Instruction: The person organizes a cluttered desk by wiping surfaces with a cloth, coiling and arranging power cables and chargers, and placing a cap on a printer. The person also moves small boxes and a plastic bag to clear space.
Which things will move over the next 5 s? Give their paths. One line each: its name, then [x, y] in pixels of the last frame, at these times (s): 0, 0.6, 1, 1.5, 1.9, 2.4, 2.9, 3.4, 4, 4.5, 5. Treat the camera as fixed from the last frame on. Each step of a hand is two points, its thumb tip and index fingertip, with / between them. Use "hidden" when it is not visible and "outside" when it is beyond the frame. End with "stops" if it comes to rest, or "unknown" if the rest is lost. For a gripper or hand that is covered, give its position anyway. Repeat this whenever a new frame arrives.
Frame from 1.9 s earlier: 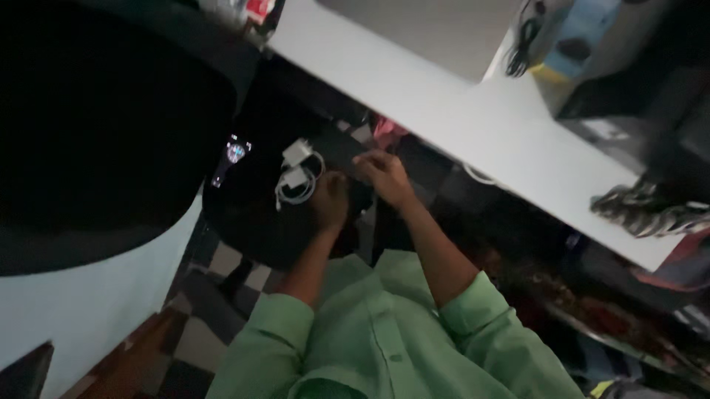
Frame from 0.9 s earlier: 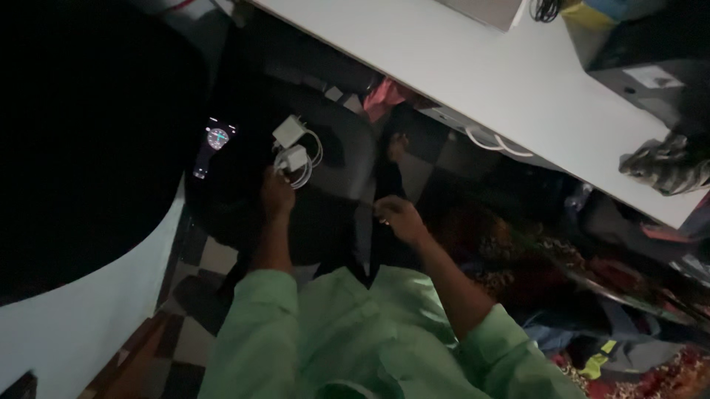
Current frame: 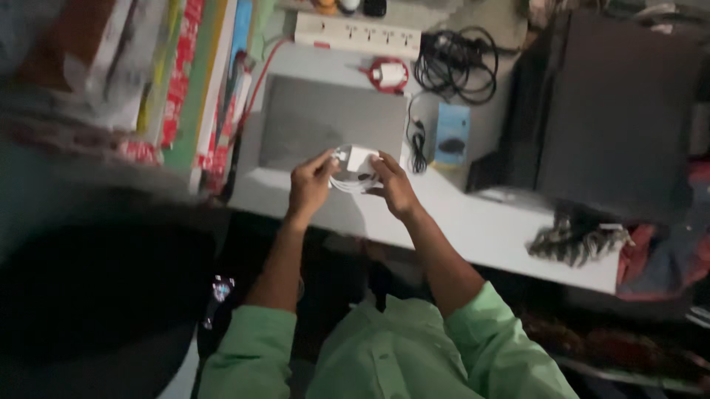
white charger with coiled grey-white cable: [357, 167] [349, 53] [351, 42] [352, 29] [347, 7] [347, 7] [347, 7] [315, 38] [288, 14] stops
white charger with coiled cream cable: [280, 261] [280, 261] [280, 261] [280, 261] [280, 261] [280, 261] [280, 261] [280, 261] [280, 261] [280, 261] [279, 236]
left hand: [334, 159]/[333, 149] [328, 48]/[323, 49] [332, 42]/[327, 30] [329, 49]/[319, 32] [335, 49]/[317, 38] [328, 46]/[315, 36] [331, 48]/[317, 31] [346, 55]/[337, 38] [313, 188]/[308, 186] [272, 237]/[261, 229] [271, 227]/[254, 218]
right hand: [374, 160]/[369, 155] [359, 76]/[369, 53] [358, 66]/[361, 52] [358, 66]/[362, 43] [360, 65]/[361, 57] [360, 70]/[361, 53] [358, 76]/[360, 58] [356, 78]/[376, 55] [320, 139]/[319, 135] [319, 219]/[318, 214] [341, 248]/[340, 244]

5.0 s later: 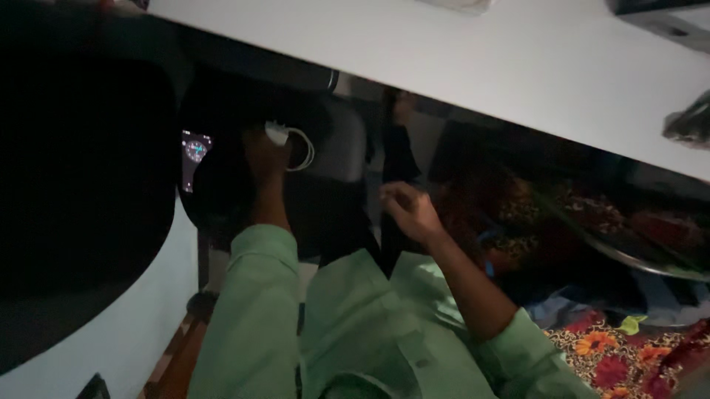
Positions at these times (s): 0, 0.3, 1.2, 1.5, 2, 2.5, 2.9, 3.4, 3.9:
white charger with coiled cream cable: [284, 140] [283, 141] [362, 189] [433, 195] outside outside outside outside hidden
left hand: [286, 147]/[262, 132] [283, 137]/[261, 133] [360, 175]/[343, 165] [435, 189]/[419, 157] outside outside outside outside [308, 182]/[302, 176]
right hand: [386, 201]/[383, 193] [381, 200]/[378, 192] [416, 191]/[407, 166] [469, 180]/[447, 167] outside outside outside outside outside

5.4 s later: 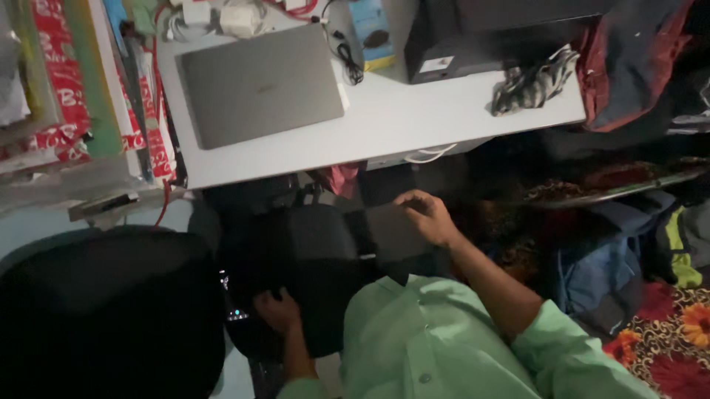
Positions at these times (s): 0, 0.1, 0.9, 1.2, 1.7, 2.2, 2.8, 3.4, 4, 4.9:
black cap with green lettering: hidden hidden [574, 212] [572, 223] [574, 174] [487, 97] [429, 43] [430, 30] [422, 65] [412, 34]
striped cloth: [535, 83] [535, 83] [535, 83] [535, 83] [535, 83] [535, 83] [602, 86] outside outside outside
left hand: [282, 284]/[267, 285] [287, 285]/[272, 284] [423, 214]/[401, 170] [594, 235]/[583, 170] [514, 172]/[498, 142] [490, 109]/[484, 87] [427, 59]/[421, 25] [429, 43]/[426, 18] [409, 68]/[415, 71] [405, 40]/[416, 24]
right hand: [404, 211]/[399, 207] [409, 214]/[405, 209] [616, 239]/[601, 240] [576, 253]/[569, 239] [676, 215]/[662, 189] [559, 125]/[593, 92] [611, 106]/[617, 88] outside outside outside

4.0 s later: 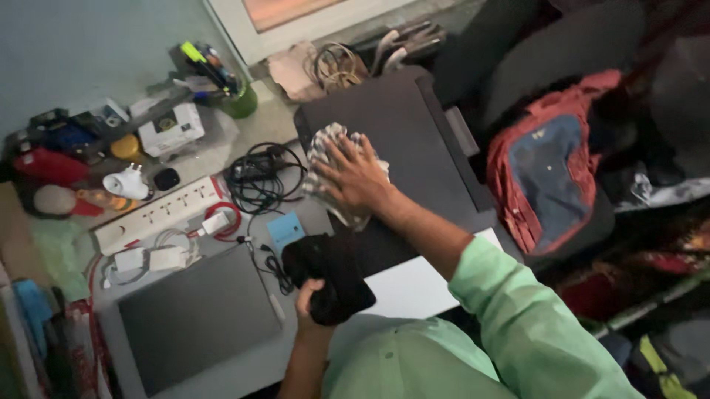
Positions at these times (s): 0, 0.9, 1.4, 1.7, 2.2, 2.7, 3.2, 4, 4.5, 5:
black cap with green lettering: [327, 277] [308, 262] [314, 262] [311, 265] [320, 252] [376, 229] [406, 232] [427, 230] [387, 178] [376, 175]
striped cloth: [344, 172] [421, 166] [396, 152] [418, 147] [448, 256] [465, 330] stops
left hand: [317, 283]/[322, 285] [302, 272]/[311, 249] [307, 271]/[316, 253] [305, 274]/[312, 254] [313, 263]/[317, 245] [354, 241]/[358, 212] [342, 168]/[360, 154] [426, 172]/[418, 162] [345, 119]/[340, 116] [331, 141]/[323, 136]
right hand: [323, 188]/[314, 160] [404, 176]/[413, 145] [373, 153]/[379, 126] [398, 142]/[410, 116] [448, 270]/[443, 244] [435, 254]/[421, 232] [495, 249]/[443, 214] [482, 182]/[432, 164] [409, 218]/[436, 185] [375, 234]/[397, 182]

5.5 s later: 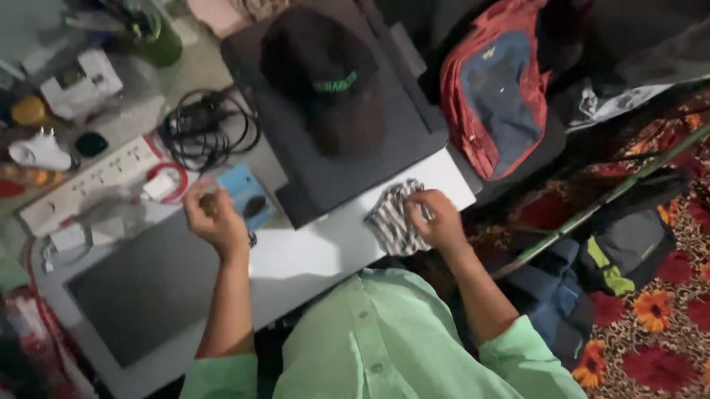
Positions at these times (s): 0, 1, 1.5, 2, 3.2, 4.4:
striped cloth: [399, 218] [302, 281] [334, 271] [202, 314] [188, 305] [139, 299]
left hand: [224, 187]/[215, 184] [308, 350]/[309, 343] [289, 375]/[289, 368] [106, 396]/[98, 390] outside outside
right hand: [409, 208]/[410, 200] [305, 300]/[289, 273] [338, 261]/[324, 244] [230, 307]/[207, 303] [228, 304]/[202, 295] [182, 260]/[180, 247]

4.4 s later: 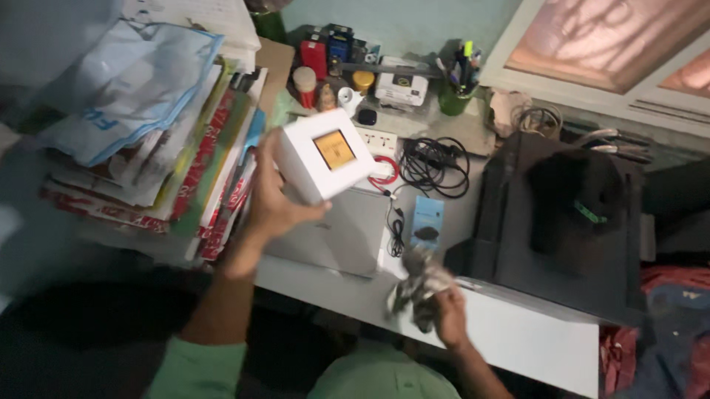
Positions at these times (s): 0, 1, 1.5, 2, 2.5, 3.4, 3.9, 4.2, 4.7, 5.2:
striped cloth: [419, 288] [419, 258] [357, 225] [380, 289] [368, 281] [358, 290] [375, 289] stops
white box with yellow label and black base: [324, 157] [385, 249] [379, 273] [281, 235] [277, 225] [265, 230] [265, 230] [265, 230] [265, 230] hidden
white and blue Flipkart plastic bag: [135, 94] [135, 94] [135, 94] [135, 94] [135, 94] [119, 136] [287, 230] [289, 224] [286, 239] [281, 263]
left hand: [326, 207]/[278, 130] [378, 288]/[346, 217] [396, 302]/[342, 241] [321, 249]/[278, 219] [320, 223]/[274, 201] [172, 139]/[165, 135] [256, 232]/[241, 239] [256, 233]/[246, 235] [257, 247]/[244, 241] [234, 264]/[229, 263]
right hand: [434, 283]/[429, 272] [415, 206]/[399, 207] [377, 228]/[358, 233] [376, 264]/[372, 260] [372, 256]/[375, 232] [352, 263]/[347, 251] [392, 185]/[342, 202] [351, 200]/[352, 166] [360, 206]/[351, 193] [338, 200]/[320, 190]

